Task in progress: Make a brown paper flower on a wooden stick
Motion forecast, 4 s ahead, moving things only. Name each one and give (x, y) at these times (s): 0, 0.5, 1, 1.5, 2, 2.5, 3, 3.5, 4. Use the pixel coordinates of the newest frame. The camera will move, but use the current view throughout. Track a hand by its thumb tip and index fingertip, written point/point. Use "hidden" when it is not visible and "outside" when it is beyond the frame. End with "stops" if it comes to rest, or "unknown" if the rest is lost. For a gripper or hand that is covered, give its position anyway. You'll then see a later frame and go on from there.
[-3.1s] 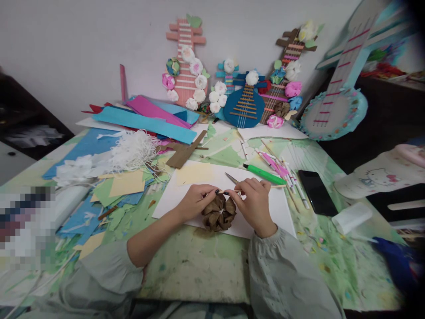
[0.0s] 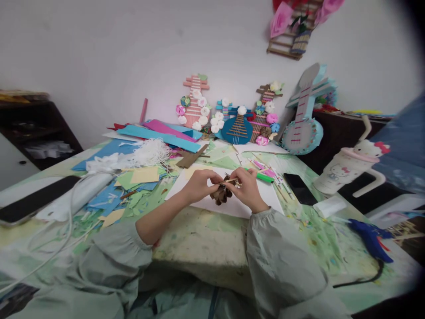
brown paper flower: (221, 193) (218, 197) (217, 200) (217, 201) (216, 198) (219, 198) (216, 195) (218, 192) (219, 192)
thin wooden stick: (239, 178) (237, 181) (234, 185) (234, 185) (235, 181) stops
left hand: (219, 185)/(223, 184) (217, 185)/(223, 186) (217, 191)/(220, 193) (218, 188)/(218, 192) (217, 189)/(220, 189) (219, 189)/(224, 189) (217, 187)/(219, 189) (217, 187)/(222, 186) (217, 187)/(222, 186)
right hand: (225, 181)/(232, 182) (225, 181)/(233, 188) (224, 184)/(233, 192) (223, 184)/(230, 192) (221, 185)/(229, 186) (221, 185)/(230, 185) (222, 185)/(231, 185) (222, 184)/(233, 184) (222, 185)/(234, 184)

